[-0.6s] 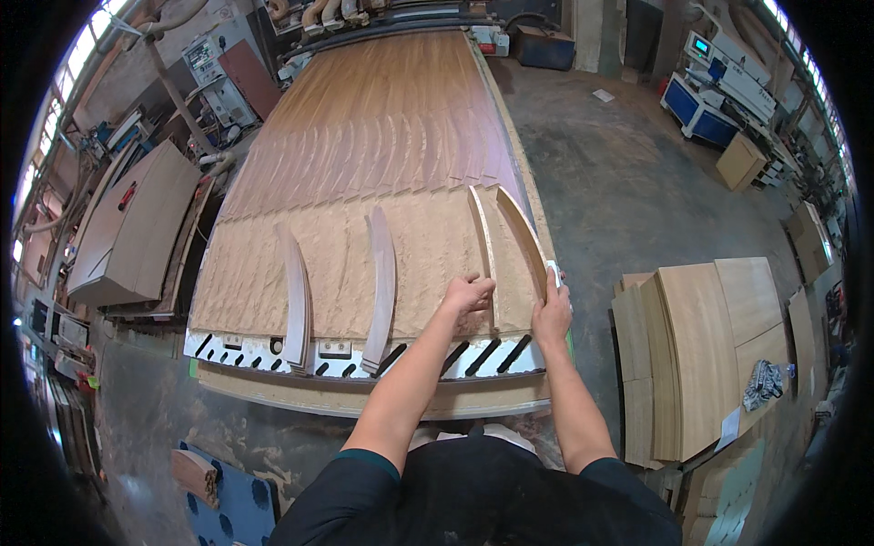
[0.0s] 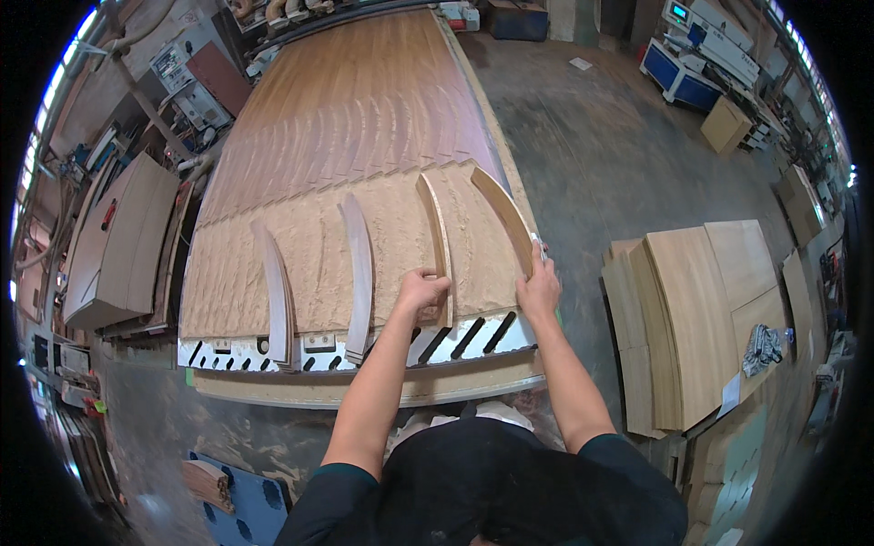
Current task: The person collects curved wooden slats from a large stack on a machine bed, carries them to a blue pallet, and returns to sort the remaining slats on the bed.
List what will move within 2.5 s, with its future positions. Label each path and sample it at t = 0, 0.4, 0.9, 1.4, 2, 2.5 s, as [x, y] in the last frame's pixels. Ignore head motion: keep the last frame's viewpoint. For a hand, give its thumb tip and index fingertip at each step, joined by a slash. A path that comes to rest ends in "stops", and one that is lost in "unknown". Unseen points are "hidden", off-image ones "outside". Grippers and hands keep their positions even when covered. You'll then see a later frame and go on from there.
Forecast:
curved wooden slat: [512, 221] [510, 231] [484, 232] [370, 245] [382, 247] [369, 249]
curved wooden slat: [440, 239] [441, 243] [399, 239] [357, 265] hidden hidden
left hand: [447, 282]/[441, 276] [449, 284]/[436, 273] [413, 293]/[390, 276] [375, 309]/[352, 298] [371, 304]/[380, 301] [370, 309]/[377, 305]
right hand: [523, 281]/[538, 241] [517, 282]/[533, 259] [492, 290]/[499, 272] [381, 302]/[389, 281] [374, 300]/[397, 291] [365, 295]/[394, 289]

